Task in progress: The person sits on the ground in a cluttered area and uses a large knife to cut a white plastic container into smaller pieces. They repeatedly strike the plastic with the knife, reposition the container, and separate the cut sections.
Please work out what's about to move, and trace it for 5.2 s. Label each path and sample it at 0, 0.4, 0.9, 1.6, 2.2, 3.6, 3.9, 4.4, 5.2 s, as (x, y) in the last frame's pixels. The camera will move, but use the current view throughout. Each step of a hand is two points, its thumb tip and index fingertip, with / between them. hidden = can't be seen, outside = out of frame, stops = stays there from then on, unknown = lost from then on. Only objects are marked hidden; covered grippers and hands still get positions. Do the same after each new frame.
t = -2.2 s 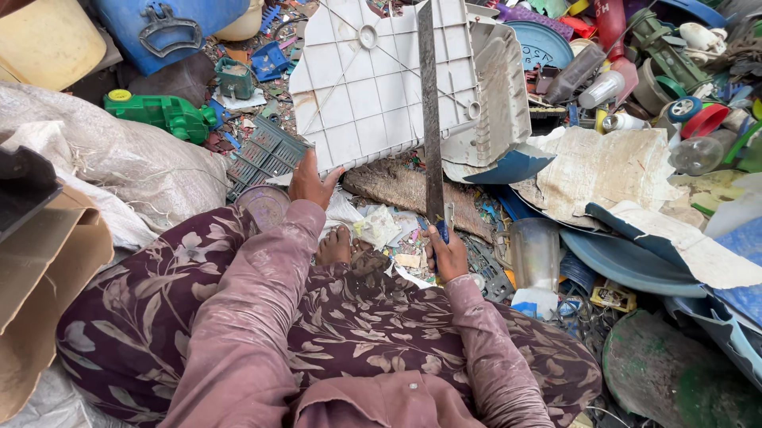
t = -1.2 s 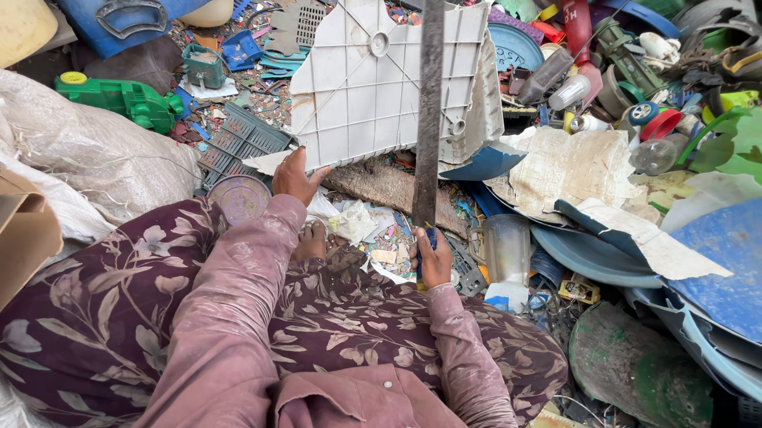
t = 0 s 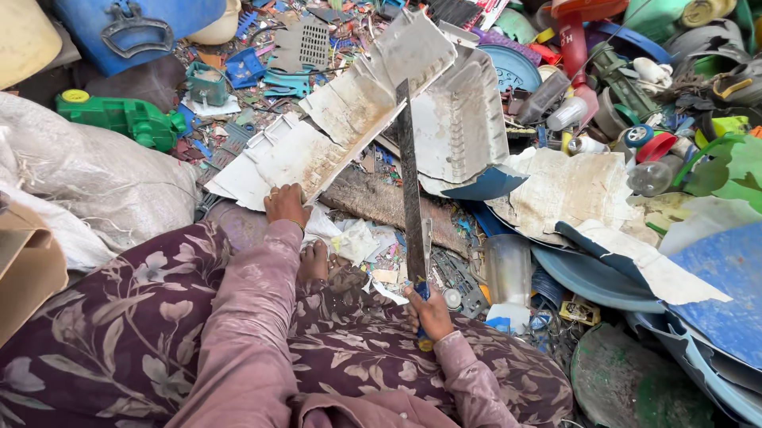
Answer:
large knife with blue handle: (412, 214) (413, 219) (411, 220) (466, 167) (452, 135) (391, 229) (465, 185) (401, 214) (404, 239)
white ribbed plastic container: (339, 119) (342, 123) (340, 128) (357, 120) (365, 135) (372, 143) (377, 139) (378, 134) (375, 122)
left hand: (302, 212)/(295, 199) (334, 212)/(322, 178) (403, 153)/(383, 134) (344, 131)/(328, 120) (345, 127)/(332, 115) (359, 133)/(337, 125) (375, 149)/(350, 146) (364, 122)/(341, 113) (367, 109)/(345, 98)
right hand: (402, 293)/(408, 298) (407, 293)/(408, 296) (401, 293)/(403, 300) (441, 264)/(429, 270) (422, 228)/(413, 237) (379, 268)/(379, 272) (468, 145)/(449, 160) (394, 298)/(391, 292) (394, 309)/(399, 326)

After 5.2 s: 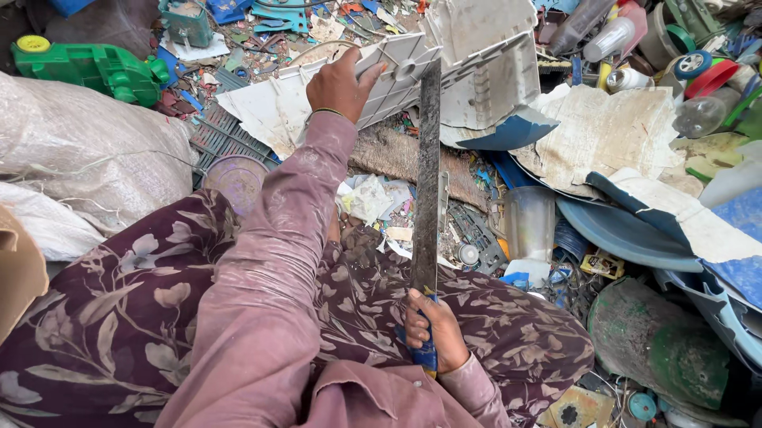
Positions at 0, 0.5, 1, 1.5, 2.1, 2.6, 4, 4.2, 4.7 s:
large knife with blue handle: (426, 214) (484, 219) (735, 229) (394, 218) (404, 210) (463, 232) (404, 201) (429, 196) (402, 220)
white ribbed plastic container: (393, 77) (403, 74) (398, 80) (386, 93) (401, 79) (394, 92) (379, 65) (313, 90) (319, 113)
left hand: (383, 62)/(357, 48) (381, 58)/(353, 50) (390, 82)/(363, 82) (381, 71)/(357, 67) (389, 57)/(362, 38) (411, 160)/(398, 145) (374, 47)/(344, 40) (374, 66)/(350, 61) (376, 119)/(385, 99)
right hand: (417, 289)/(422, 306) (452, 312)/(447, 329) outside (383, 244)/(388, 257) (396, 251)/(398, 263) (476, 271)/(476, 289) (403, 259)/(408, 271) (419, 265)/(422, 280) (396, 269)/(399, 284)

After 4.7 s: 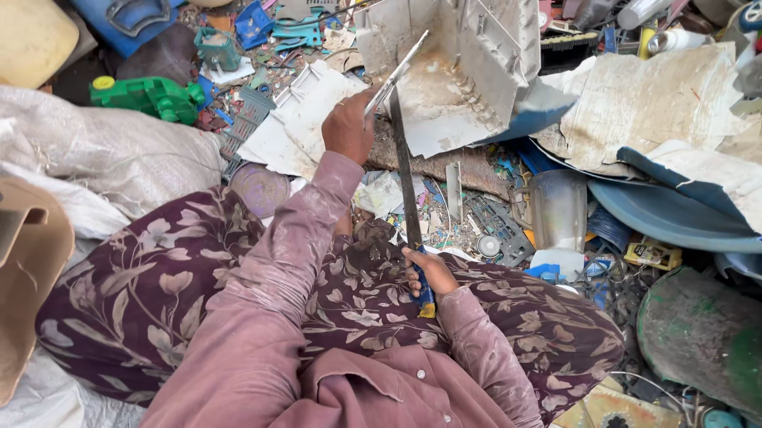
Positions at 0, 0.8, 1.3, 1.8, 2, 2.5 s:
large knife with blue handle: (410, 202) (418, 265) (414, 230) (420, 260) (424, 267) (447, 196)
white ribbed plastic container: (327, 109) (407, 114) (421, 112) (410, 148) (399, 150) (326, 120)
left hand: (371, 107)/(377, 86) (429, 193)/(473, 164) (356, 63)/(331, 25) (331, 130)/(321, 120) (323, 128)/(323, 122) (277, 123)/(269, 120)
right hand: (405, 248)/(409, 263) (414, 239)/(404, 251) (411, 243)/(405, 248) (409, 248)/(410, 249) (412, 248)/(413, 248) (429, 245)/(429, 241)

